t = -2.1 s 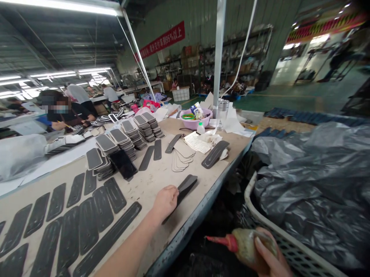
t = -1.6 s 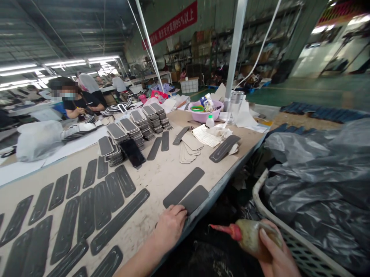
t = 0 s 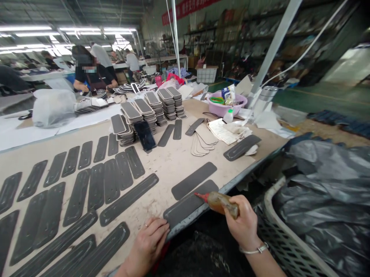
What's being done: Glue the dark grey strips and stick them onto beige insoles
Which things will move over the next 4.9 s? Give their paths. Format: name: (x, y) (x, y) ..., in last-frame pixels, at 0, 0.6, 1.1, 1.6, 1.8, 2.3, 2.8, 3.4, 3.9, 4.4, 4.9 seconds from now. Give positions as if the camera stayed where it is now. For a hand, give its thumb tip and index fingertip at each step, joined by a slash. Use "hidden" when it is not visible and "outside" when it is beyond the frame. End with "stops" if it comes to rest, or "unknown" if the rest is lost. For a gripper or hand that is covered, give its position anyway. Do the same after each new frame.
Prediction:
glue bottle with red nozzle: (220, 203) (219, 210) (196, 229) (230, 205) (241, 197) (225, 203) (240, 191) (242, 204) (255, 205) (270, 218) (269, 220)
dark grey strip: (191, 203) (191, 203) (191, 203) (191, 203) (191, 203) (191, 203) (191, 203) (191, 203) (192, 204) (171, 136) (169, 157)
left hand: (166, 231)/(172, 227) (165, 232)/(171, 228) (165, 232)/(171, 228) (166, 231)/(172, 229) (167, 231)/(172, 228) (168, 231)/(173, 228) (169, 231)/(172, 227) (168, 230)/(171, 227) (162, 228)/(166, 229) (149, 129)/(146, 134) (153, 164)/(151, 166)
right hand: (228, 204)/(229, 204) (225, 209)/(230, 208) (206, 230)/(205, 229) (237, 206)/(241, 205) (244, 197)/(250, 198) (230, 203)/(233, 202) (244, 188)/(250, 189) (250, 200)/(254, 202) (261, 200)/(266, 200) (281, 214)/(281, 210) (278, 216)/(277, 211)

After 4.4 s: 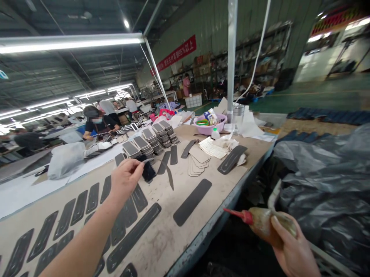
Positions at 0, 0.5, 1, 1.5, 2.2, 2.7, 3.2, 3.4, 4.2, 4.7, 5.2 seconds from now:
glue bottle with red nozzle: (267, 225) (268, 228) (260, 228) (252, 227) (210, 223) (193, 228) (203, 219) (215, 208) (198, 224) (199, 233) (233, 204)
dark grey strip: (162, 165) (168, 183) stops
dark grey strip: (193, 202) (193, 202) (193, 202) (195, 204) (196, 217) (192, 213) stops
left hand: (142, 165)/(141, 168) (153, 193)/(152, 196) (154, 190)/(154, 192) (183, 224)/(187, 224) (173, 240)/(178, 236) (171, 244)/(177, 240) stops
right hand: (272, 218)/(276, 214) (272, 221)/(275, 217) (264, 221)/(267, 217) (258, 220)/(262, 217) (213, 219)/(218, 214) (201, 227)/(200, 224) (209, 218)/(209, 216) (220, 208)/(222, 206) (204, 222)/(206, 218) (206, 231)/(207, 227) (236, 203)/(241, 202)

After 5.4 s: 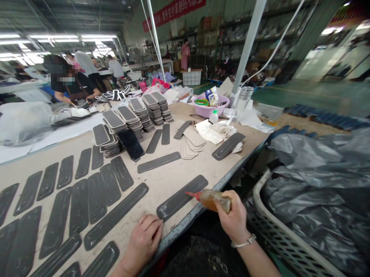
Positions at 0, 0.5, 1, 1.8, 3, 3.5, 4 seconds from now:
glue bottle with red nozzle: (212, 200) (226, 191) (207, 206) (231, 189) (222, 197) (236, 205) (235, 218)
dark grey strip: (182, 197) (182, 197) (182, 197) (182, 197) (182, 197) (174, 197) (175, 202)
left hand: (160, 225)/(165, 222) (160, 225)/(164, 222) (161, 225)/(165, 223) (162, 224)/(166, 222) (159, 226)/(162, 221) (153, 224)/(155, 219) (206, 238)/(204, 211)
right hand: (217, 199)/(222, 198) (231, 189)/(235, 189) (213, 204)/(217, 203) (234, 186)/(239, 185) (227, 192)/(227, 189) (243, 200)/(239, 201) (242, 217)/(238, 211)

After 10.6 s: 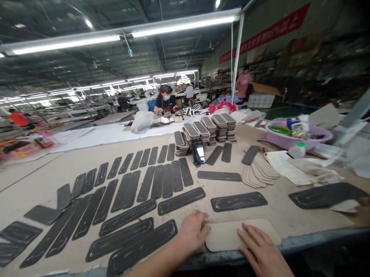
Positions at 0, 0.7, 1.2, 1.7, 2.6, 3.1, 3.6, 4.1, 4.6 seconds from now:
dark grey strip: (186, 172) (186, 172) (186, 169) (184, 156) (235, 231) stops
left hand: (206, 228)/(209, 218) (189, 184)/(187, 188) (188, 182)/(188, 184) (175, 157)/(174, 158) (207, 229)/(200, 232) (209, 226)/(203, 233) (206, 228)/(204, 233) (206, 232)/(203, 232) (205, 241)/(212, 237)

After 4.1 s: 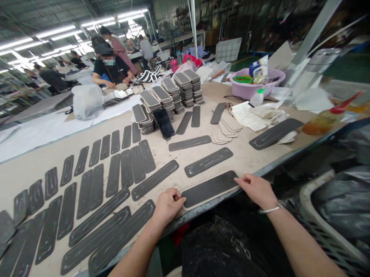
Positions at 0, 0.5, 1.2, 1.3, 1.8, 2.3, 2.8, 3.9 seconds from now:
left hand: (183, 199)/(180, 201) (182, 208)/(187, 203) (182, 209)/(187, 205) (182, 209)/(187, 205) (183, 207)/(186, 206) (183, 207)/(187, 206) (180, 204)/(184, 203) (192, 208)/(193, 189)
right hand: (237, 179)/(242, 186) (236, 178)/(243, 187) (235, 178)/(244, 187) (236, 178)/(245, 187) (239, 177)/(246, 178) (198, 218)/(192, 193) (223, 189)/(219, 172) (202, 213)/(198, 185)

